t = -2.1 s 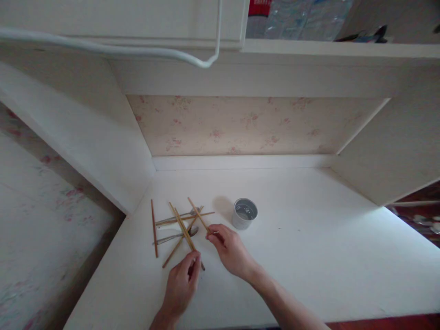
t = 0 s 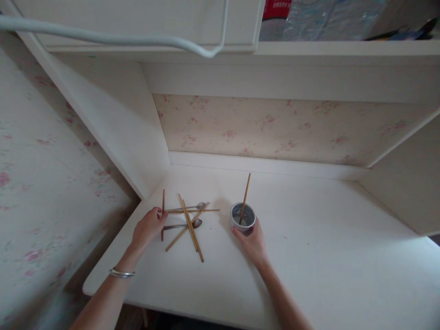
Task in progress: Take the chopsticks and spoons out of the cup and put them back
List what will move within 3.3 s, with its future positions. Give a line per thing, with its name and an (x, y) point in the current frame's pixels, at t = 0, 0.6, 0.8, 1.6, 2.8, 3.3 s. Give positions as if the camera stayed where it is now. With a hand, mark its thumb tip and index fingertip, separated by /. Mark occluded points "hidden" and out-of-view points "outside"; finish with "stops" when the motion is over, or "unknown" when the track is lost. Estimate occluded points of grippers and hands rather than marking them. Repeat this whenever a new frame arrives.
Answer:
reddish-brown wooden chopstick: (163, 214) (164, 214) (163, 216) (190, 194) (240, 198) (242, 201)
left hand: (166, 212)/(162, 213) (167, 211)/(163, 213) (166, 213)/(163, 216) (190, 194)/(191, 192) (240, 200)/(240, 200) (240, 206)/(241, 205)

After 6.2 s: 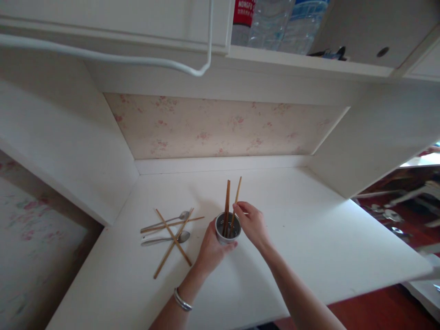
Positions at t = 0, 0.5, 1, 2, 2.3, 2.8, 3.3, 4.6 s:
light wooden chopstick: (173, 237) (173, 237) (173, 237) (173, 237) (175, 238) (177, 238) (206, 188) hidden
left hand: (236, 243)/(225, 217) (235, 244)/(224, 217) (235, 244)/(225, 217) (172, 227)/(171, 232) (172, 224)/(167, 233) (173, 225)/(169, 232) (201, 183)/(199, 191) (234, 233)/(221, 208)
right hand: (235, 204)/(232, 207) (229, 209)/(225, 211) (229, 210)/(225, 212) (221, 243)/(230, 219) stops

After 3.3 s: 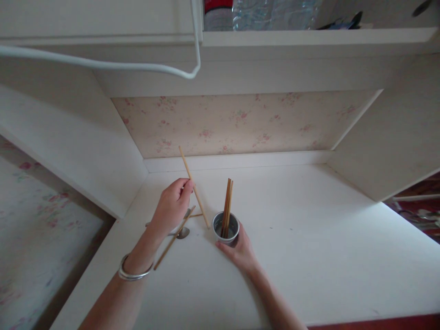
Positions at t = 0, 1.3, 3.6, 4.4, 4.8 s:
wooden chopstick: (174, 238) (174, 238) (242, 199) (231, 205) (230, 208)
left hand: (192, 182)/(193, 190) (229, 234)/(218, 208) unknown
right hand: (218, 244)/(229, 217) (219, 242)/(227, 217) (239, 202)/(245, 190) (231, 206)/(228, 208) (230, 208)/(226, 211)

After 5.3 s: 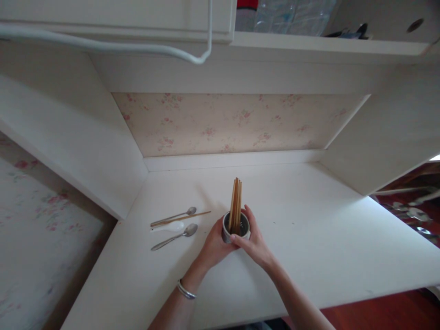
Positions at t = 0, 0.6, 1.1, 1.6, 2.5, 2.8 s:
wooden chopstick: (181, 218) (184, 218) (185, 217) (205, 187) (239, 204) (238, 205)
left hand: (246, 242)/(239, 215) (202, 216)/(203, 219) (194, 215)/(197, 214) (204, 189)/(205, 188) (238, 200)/(237, 199) (237, 203)/(236, 203)
right hand: (232, 233)/(245, 206) (230, 239)/(239, 216) stops

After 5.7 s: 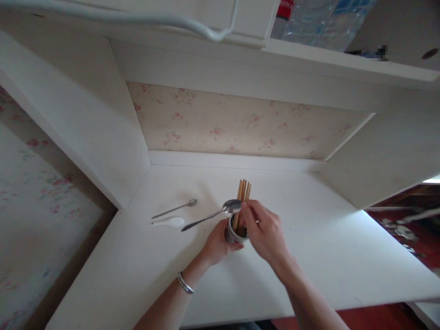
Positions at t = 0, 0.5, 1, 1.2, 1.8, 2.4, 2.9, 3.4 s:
large metal spoon: (214, 214) (250, 215) (247, 222) stops
slim metal spoon: (175, 209) (175, 209) (175, 209) (175, 209) (181, 206) (196, 186) (234, 210) (230, 212)
right hand: (244, 206)/(239, 209) (269, 200)/(264, 204) (252, 224)/(252, 209) (235, 243)/(242, 219) stops

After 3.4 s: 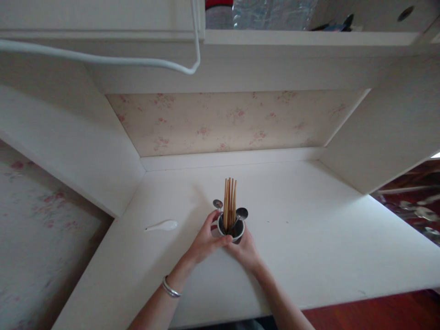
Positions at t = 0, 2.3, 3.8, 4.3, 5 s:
metal utensil cup: (231, 228) (221, 228) (265, 201) (284, 195) (281, 194)
white ceramic spoon: (163, 225) (224, 201) (283, 188) stops
left hand: (231, 237)/(222, 211) (233, 241)/(227, 216) (228, 240)/(225, 221) (226, 237)/(227, 229) (225, 235)/(228, 235)
right hand: (223, 239)/(229, 220) (226, 203)/(229, 204) (257, 203)/(270, 193) (278, 195)/(290, 188) (281, 206)/(299, 200)

